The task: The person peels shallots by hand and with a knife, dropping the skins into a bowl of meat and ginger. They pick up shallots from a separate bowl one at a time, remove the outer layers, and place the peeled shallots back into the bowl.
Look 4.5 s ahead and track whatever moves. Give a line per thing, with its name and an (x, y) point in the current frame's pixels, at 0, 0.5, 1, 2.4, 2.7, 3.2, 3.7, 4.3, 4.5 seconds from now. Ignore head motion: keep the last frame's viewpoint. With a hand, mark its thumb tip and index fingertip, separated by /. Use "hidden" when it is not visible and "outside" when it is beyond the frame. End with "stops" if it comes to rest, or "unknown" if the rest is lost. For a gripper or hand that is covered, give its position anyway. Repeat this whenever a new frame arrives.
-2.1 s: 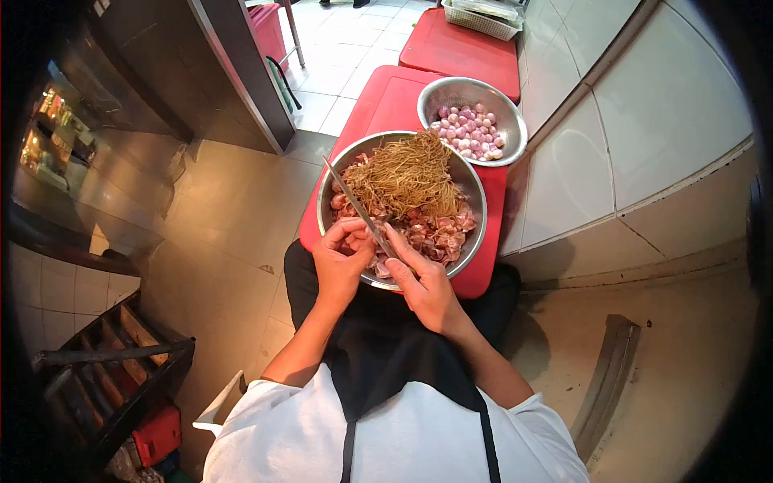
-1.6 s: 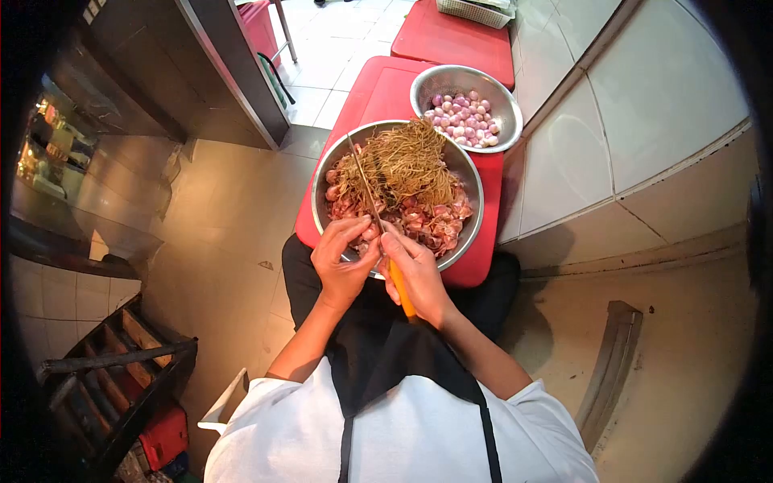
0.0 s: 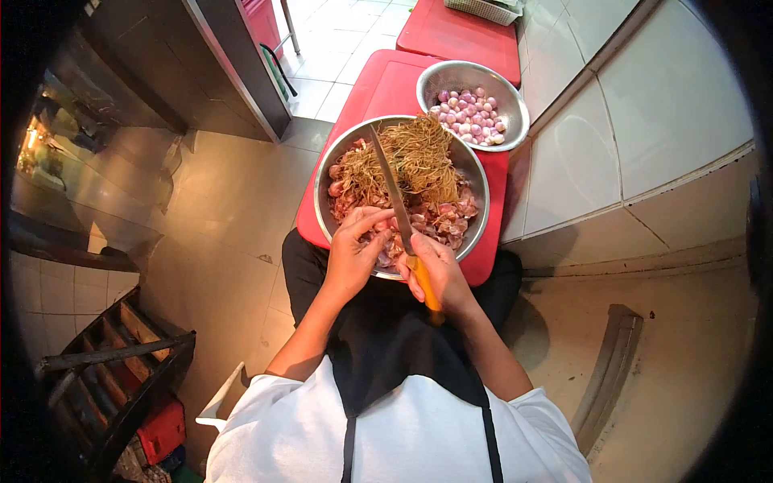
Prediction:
knife with orange handle: (403, 225) (388, 223) (397, 223) (393, 228) (406, 225) (398, 235) (409, 230) (418, 230) (415, 230)
left hand: (387, 231)/(391, 215) (386, 231)/(379, 209) (386, 235)/(381, 216) (379, 238)/(380, 222) (382, 239)/(382, 223) (383, 241)/(386, 229) (385, 238)/(379, 227) (379, 237)/(370, 206) (380, 234)/(373, 206)
right hand: (416, 236)/(395, 225) (402, 253)/(400, 225) (409, 245)/(395, 228) (404, 252)/(394, 231) (416, 244)/(404, 223) (411, 252)/(397, 231) (424, 238)/(403, 252) (430, 235)/(415, 247) (424, 239)/(408, 232)

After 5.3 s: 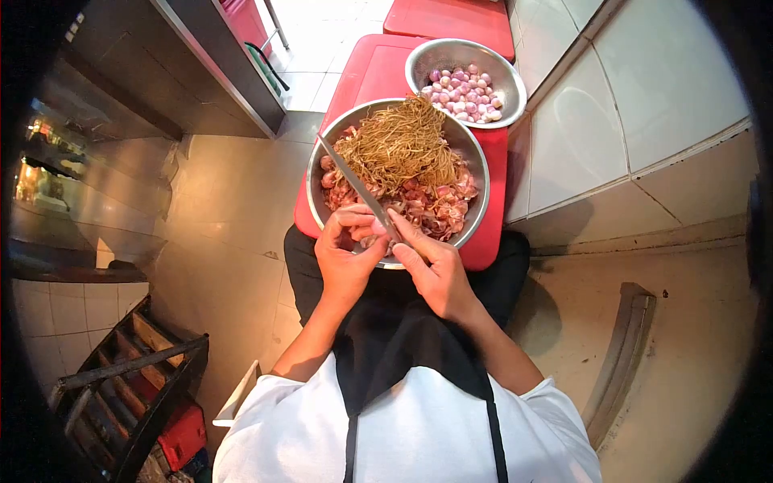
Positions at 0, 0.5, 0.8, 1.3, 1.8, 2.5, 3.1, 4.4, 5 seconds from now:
knife with orange handle: (382, 217) (377, 226) (386, 217) (380, 229) (399, 218) (383, 228) (415, 215) (407, 215) (402, 221)
right hand: (397, 254)/(396, 215) (400, 259)/(397, 218) (401, 251)/(398, 214) (402, 264)/(399, 219) (413, 248)/(400, 221) (405, 264)/(401, 219) (429, 236)/(412, 218) (423, 248)/(410, 220) (417, 247)/(411, 222)

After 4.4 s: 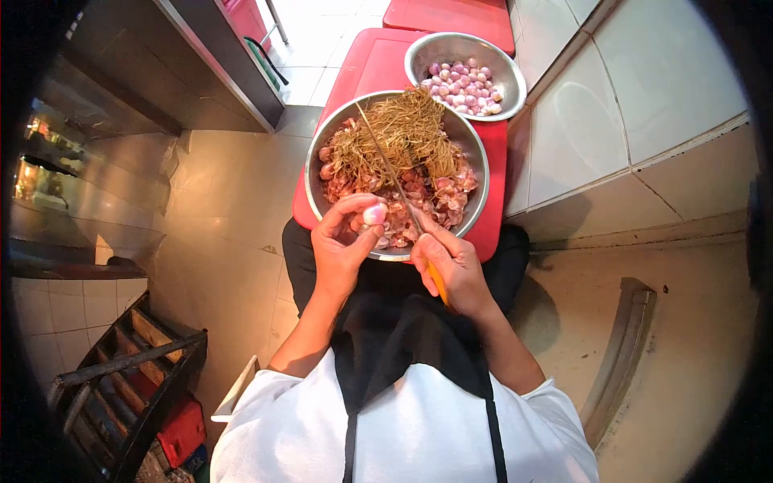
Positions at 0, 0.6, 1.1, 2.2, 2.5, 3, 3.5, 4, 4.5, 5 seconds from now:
knife with orange handle: (406, 205) (401, 211) (376, 224) (378, 219) (384, 214) (420, 203) (411, 229) (438, 218) (445, 207) (447, 217)
left hand: (379, 227)/(370, 199) (378, 223)/(367, 194) (381, 225)/(373, 201) (379, 224)/(373, 207) (380, 225)/(372, 209) (377, 220)/(368, 192) (479, 56)/(457, 29) (332, 170)/(324, 168) (399, 190)/(379, 185) (373, 195)/(366, 178)
right hand: (422, 239)/(408, 210) (415, 237)/(410, 213) (400, 255)/(398, 208) (400, 251)/(399, 204) (402, 239)/(398, 204) (429, 217)/(411, 212) (414, 242)/(421, 219) (441, 221)/(431, 204) (451, 221)/(445, 202) (449, 224)/(440, 208)

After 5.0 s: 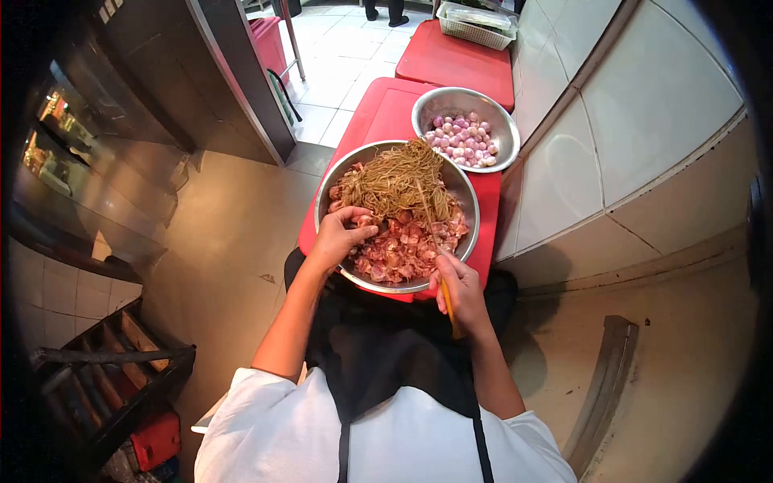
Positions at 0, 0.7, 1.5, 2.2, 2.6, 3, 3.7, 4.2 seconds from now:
knife with orange handle: (438, 255) (388, 239) (376, 237) (386, 232) (402, 234) (398, 235) (406, 237) (390, 240)
small pink shallot: (365, 221) (360, 223) (364, 231) (356, 226) (369, 229) (377, 237) stops
left hand: (375, 232)/(370, 216) (368, 231)/(364, 217) (368, 233)/(362, 221) (356, 230)/(355, 216) (369, 236)/(367, 213) (383, 243)/(380, 228) (383, 238)/(382, 221) (384, 248)/(381, 225)
right hand: (440, 261)/(433, 248) (393, 239)/(382, 232) (379, 232)/(373, 256) (392, 225)/(383, 253) (410, 239)/(393, 248) (404, 248)/(392, 235) (413, 248)/(398, 240) (400, 257)/(389, 234)

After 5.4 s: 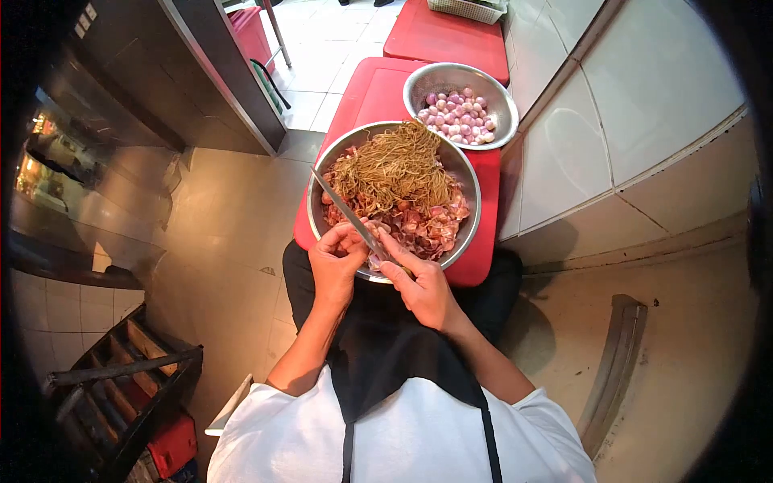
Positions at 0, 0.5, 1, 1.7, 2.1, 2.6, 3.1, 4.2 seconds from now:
knife with orange handle: (372, 242) (374, 247) (370, 244) (370, 253) (385, 240) (387, 234) (394, 228) (372, 242)
small pink shallot: (367, 235) (370, 242) (368, 249) (367, 252) (371, 248) (373, 242) (368, 229) (369, 230)
left hand: (368, 242)/(363, 220) (369, 252)/(369, 230) (371, 256)/(362, 236) (366, 251)/(370, 239) (360, 247)/(370, 235) (375, 245)/(373, 229) (364, 235)/(364, 217) (360, 234)/(367, 221)
right hand: (385, 266)/(383, 235) (388, 275)/(388, 241) (377, 262)/(374, 236) (379, 276)/(382, 234) (403, 245)/(376, 257) (406, 237)/(381, 249) (401, 239)/(398, 216) (391, 266)/(384, 229)

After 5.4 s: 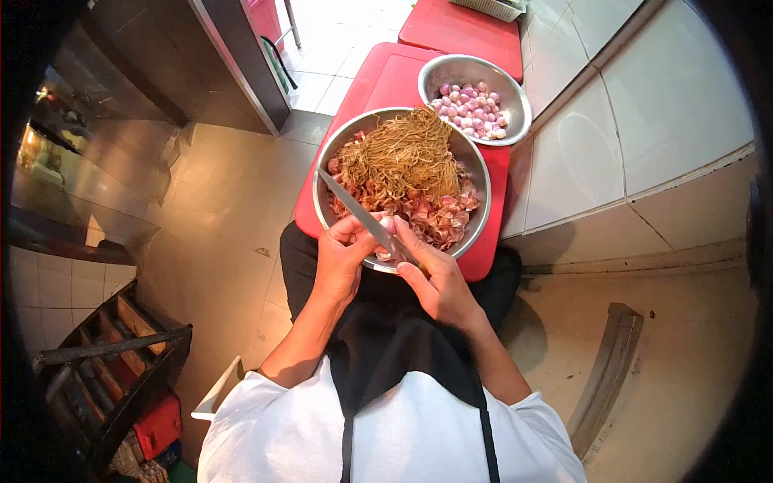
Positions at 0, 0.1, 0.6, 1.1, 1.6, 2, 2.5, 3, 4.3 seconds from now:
knife with orange handle: (386, 239) (386, 237) (409, 214) (390, 239) (396, 227) (412, 216) (398, 224) (428, 219) (419, 225)
left hand: (380, 229)/(383, 213) (381, 229)/(382, 213) (385, 230)/(386, 213) (385, 232)/(389, 216) (384, 237)/(386, 221) (378, 232)/(386, 214) (382, 232)/(389, 216) (384, 227)/(386, 209) (393, 241)/(391, 221)
right hand: (400, 266)/(403, 218) (399, 265)/(401, 217) (416, 253)/(410, 227) (406, 271)/(406, 223) (408, 258)/(407, 219) (422, 245)/(416, 217) (409, 253)/(405, 218) (433, 230)/(426, 207) (426, 252)/(422, 221)

